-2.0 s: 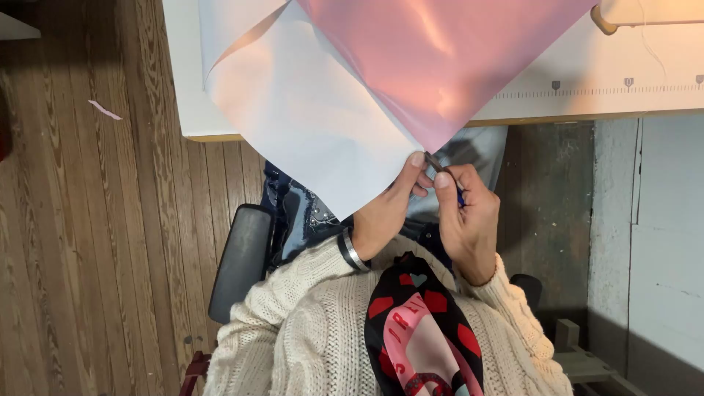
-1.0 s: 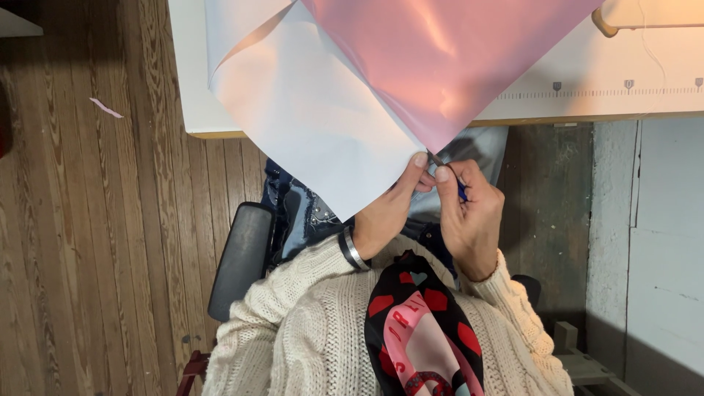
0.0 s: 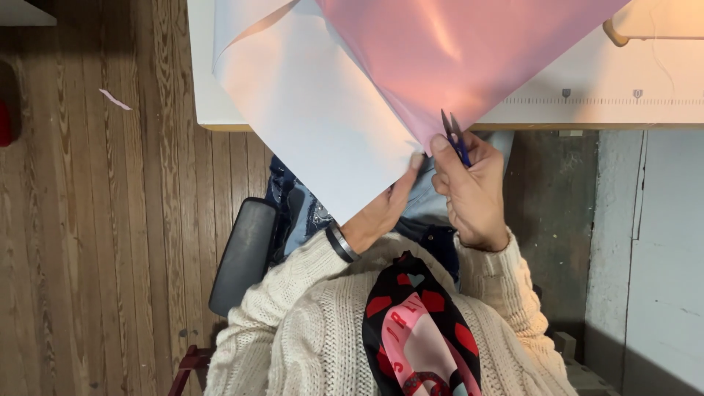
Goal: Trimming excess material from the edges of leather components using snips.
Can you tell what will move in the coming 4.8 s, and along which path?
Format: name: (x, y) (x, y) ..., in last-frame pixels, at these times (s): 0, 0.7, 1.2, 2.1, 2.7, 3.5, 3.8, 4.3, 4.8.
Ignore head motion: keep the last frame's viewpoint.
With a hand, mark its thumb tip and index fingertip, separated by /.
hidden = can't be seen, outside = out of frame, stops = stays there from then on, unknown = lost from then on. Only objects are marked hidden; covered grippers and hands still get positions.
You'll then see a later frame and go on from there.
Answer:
blue-handled thread snips: (456, 139) (466, 142) (458, 147) (446, 174) stops
left hand: (419, 174)/(404, 158) (406, 176)/(397, 151) (404, 169)/(398, 147) (416, 175)/(423, 154) (415, 175)/(424, 155) (432, 169)/(440, 174) (430, 168)/(431, 167) (429, 168)/(429, 170) (431, 166)/(432, 165)
right hand: (433, 135)/(442, 155) (446, 133)/(445, 152) (439, 145)/(440, 164) (456, 181)/(433, 188) (453, 175)/(433, 190) (454, 180)/(433, 197) (455, 181)/(435, 199) (454, 176)/(432, 193) (452, 176)/(433, 195)

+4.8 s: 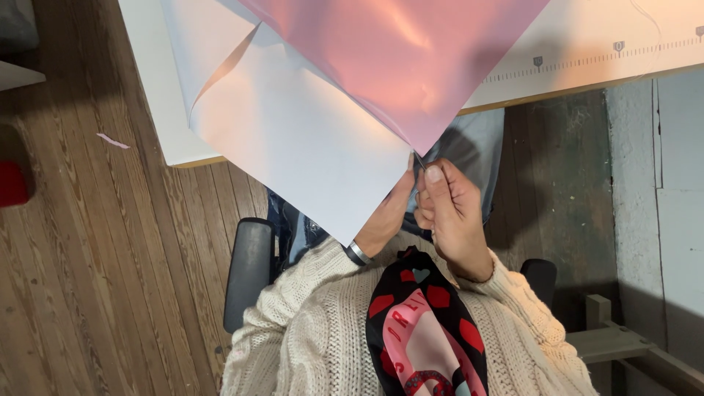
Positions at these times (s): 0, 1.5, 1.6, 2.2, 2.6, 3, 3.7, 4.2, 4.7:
blue-handled thread snips: (424, 167) (447, 134) (449, 136) (423, 164) (422, 161) (423, 164) (422, 160) (435, 144) (429, 172)
left hand: (410, 162)/(411, 160) (419, 161)/(415, 171) (421, 162)/(416, 170) (359, 165)/(359, 168) (358, 173)/(358, 175) (358, 171)/(357, 172) (355, 169)/(353, 168) (385, 160)/(382, 156) (383, 164)/(379, 158)
right hand: (433, 168)/(417, 190) (423, 130)/(429, 157) (430, 134)/(430, 157) (433, 167)/(410, 188) (432, 164)/(414, 188) (436, 167)/(415, 191) (429, 163)/(414, 188) (400, 136)/(409, 157) (442, 169)/(415, 188)

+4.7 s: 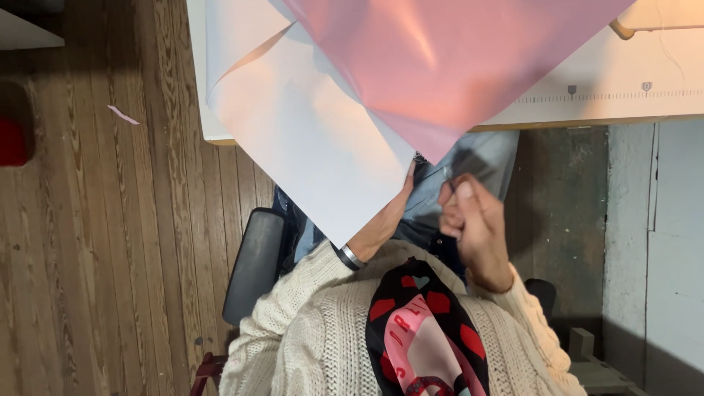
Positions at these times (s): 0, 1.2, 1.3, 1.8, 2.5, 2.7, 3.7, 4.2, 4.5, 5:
blue-handled thread snips: (452, 183) (454, 178) (459, 179) (578, 132) (349, 207) (239, 224) (202, 136) (188, 142) (208, 183) (225, 163)
pink, white and black leather bag piece: (374, 88) (369, 93) (369, 95) (268, 109) outside (105, 363) (102, 260) (101, 257) (101, 244) (112, 238)
left hand: (407, 170)/(404, 164) (396, 161)/(389, 164) (389, 159)/(382, 164) outside (67, 264)/(68, 277) (124, 240)/(129, 242) (140, 173)/(147, 177) (144, 171)/(149, 175) (148, 170)/(151, 177) (169, 162)/(174, 162)
right hand: (467, 181)/(435, 197) (466, 171)/(441, 194) (471, 173)/(447, 195) (506, 108)/(688, 83) (320, 216)/(309, 230) (214, 250)/(219, 232) (191, 137)/(196, 143) (181, 155)/(193, 151) (210, 192)/(210, 181) (225, 170)/(233, 166)

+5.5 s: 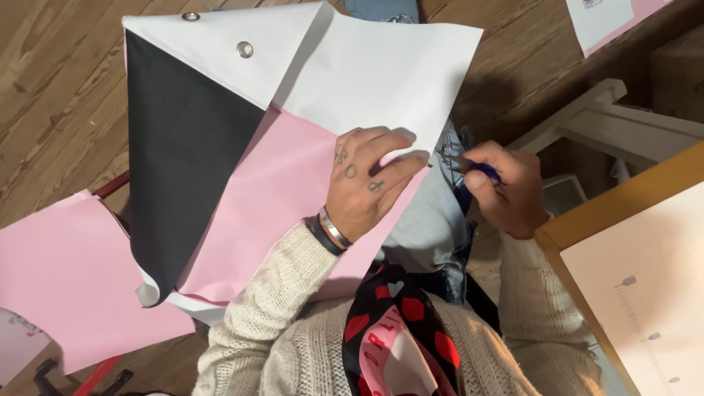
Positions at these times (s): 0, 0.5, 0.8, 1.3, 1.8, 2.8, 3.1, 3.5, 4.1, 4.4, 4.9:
blue-handled thread snips: (473, 167) (444, 153) (457, 152) (458, 135) (457, 193) (453, 190) (453, 188) (446, 161) (472, 185) (446, 186) (448, 172)
pink, white and black leather bag piece: (280, 154) (278, 167) (284, 167) (289, 160) (293, 167) (292, 169) (290, 169) (296, 171) (288, 177) (296, 171) (284, 182)
left hand: (422, 166)/(428, 156) (415, 173)/(402, 165) (402, 191)/(398, 187) (408, 200)/(410, 194) (411, 201)/(410, 195) (408, 203)/(408, 196) (408, 203)/(408, 196) (417, 205)/(403, 194) (399, 200)/(390, 196) (409, 205)/(401, 199) (433, 228)/(403, 204)
right hand: (472, 171)/(463, 162) (431, 150)/(413, 139) (433, 158)/(434, 159) (426, 152)/(446, 145) (454, 193)/(455, 216) (436, 194)/(444, 204) (446, 191)/(446, 199) (418, 171)/(423, 159) (443, 188)/(450, 181) (434, 186)/(427, 169) (429, 182)/(431, 197)

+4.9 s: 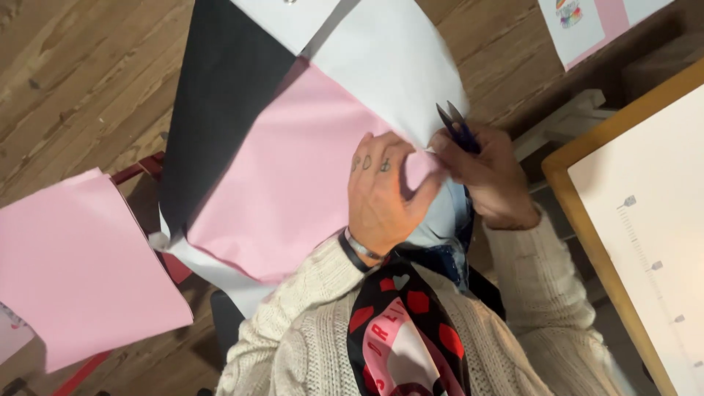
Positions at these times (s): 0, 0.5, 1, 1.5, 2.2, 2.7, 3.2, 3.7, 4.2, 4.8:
blue-handled thread snips: (458, 128) (487, 158) (422, 104) (455, 105) (441, 161) (441, 134) (442, 121) (448, 144) (458, 176) (431, 152)
pink, white and black leather bag piece: (308, 132) (314, 141) (273, 138) (283, 123) (295, 117) (287, 113) (286, 105) stops
left hand: (447, 169)/(419, 148) (453, 184)/(457, 147) (388, 163)/(382, 162) (401, 144)/(405, 140) (421, 147)/(420, 143) (427, 156)/(420, 149) (421, 148)/(424, 128) (416, 145)/(410, 146) (414, 157)/(418, 134) (415, 165)/(424, 133)
right hand: (440, 137)/(442, 152) (464, 154)/(459, 175) (402, 119)/(403, 130) (443, 109)/(439, 103) (437, 161)/(435, 169) (450, 130)/(438, 153) (456, 122)/(434, 149) (465, 149)/(439, 172) (472, 169)/(446, 192) (444, 152)/(429, 174)

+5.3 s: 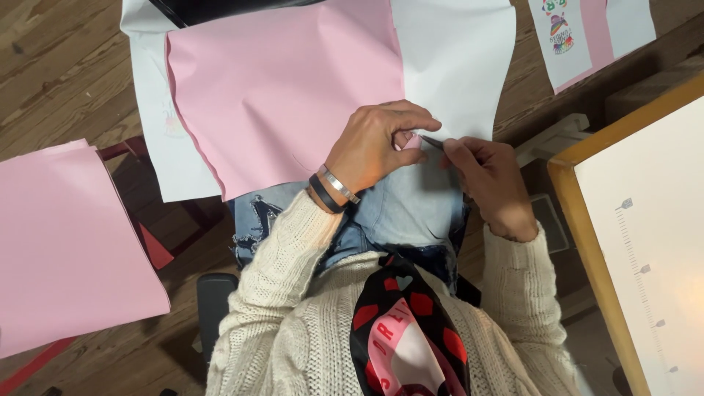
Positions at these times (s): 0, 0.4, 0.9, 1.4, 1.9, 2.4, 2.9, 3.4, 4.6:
blue-handled thread snips: (438, 145) (438, 144) (436, 143) (438, 148) (437, 144) (436, 143) (434, 143) (465, 121) (440, 177)
pink, white and black leather bag piece: (308, 82) (305, 83) (306, 85) (307, 83) (306, 84) (305, 85) (305, 85) (303, 81) (314, 98)
left hand: (420, 155)/(435, 129) (422, 159)/(436, 127) (422, 160)/(436, 127) (419, 162)/(437, 120) (418, 162)/(438, 118) (418, 163)/(439, 118) (418, 164)/(437, 119) (415, 162)/(435, 123) (422, 180)/(452, 148)
right hand: (449, 140)/(444, 173) (449, 141)/(444, 172) (446, 140)/(440, 165) (447, 146)/(439, 169) (447, 144)/(437, 167) (443, 142)/(438, 169) (440, 141)/(435, 164) (432, 135)/(446, 125) (453, 182)/(431, 201)

